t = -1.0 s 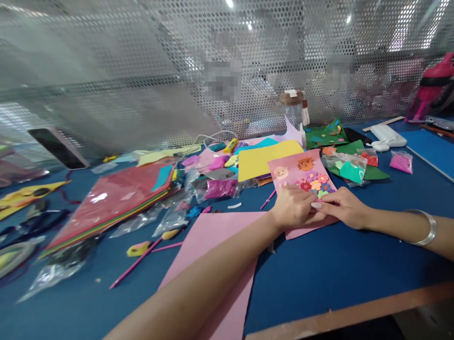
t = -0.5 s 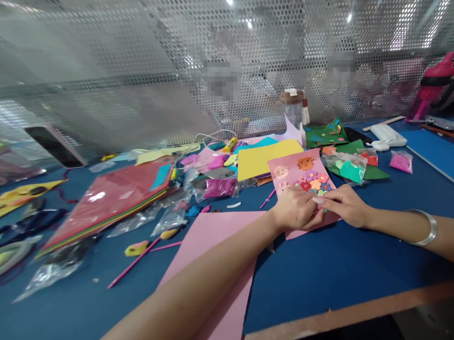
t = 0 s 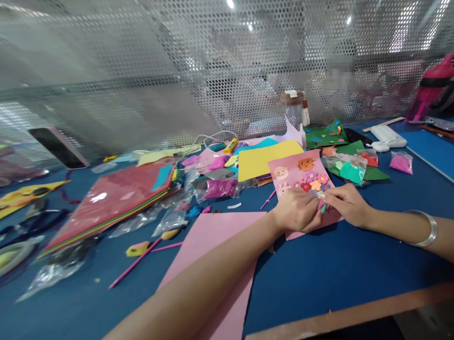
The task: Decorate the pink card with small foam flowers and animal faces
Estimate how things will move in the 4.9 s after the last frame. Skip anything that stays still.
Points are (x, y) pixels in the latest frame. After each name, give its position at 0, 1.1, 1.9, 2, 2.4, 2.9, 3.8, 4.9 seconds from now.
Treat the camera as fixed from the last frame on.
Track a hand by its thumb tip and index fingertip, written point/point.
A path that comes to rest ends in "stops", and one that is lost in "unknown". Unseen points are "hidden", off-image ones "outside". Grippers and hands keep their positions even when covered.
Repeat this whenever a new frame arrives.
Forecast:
right hand: (321, 194)/(339, 206) (317, 207)/(325, 221) (317, 200)/(331, 214) (317, 200)/(330, 213) (317, 198)/(330, 212) (318, 196)/(334, 208) (316, 198)/(322, 213) (318, 204)/(332, 210)

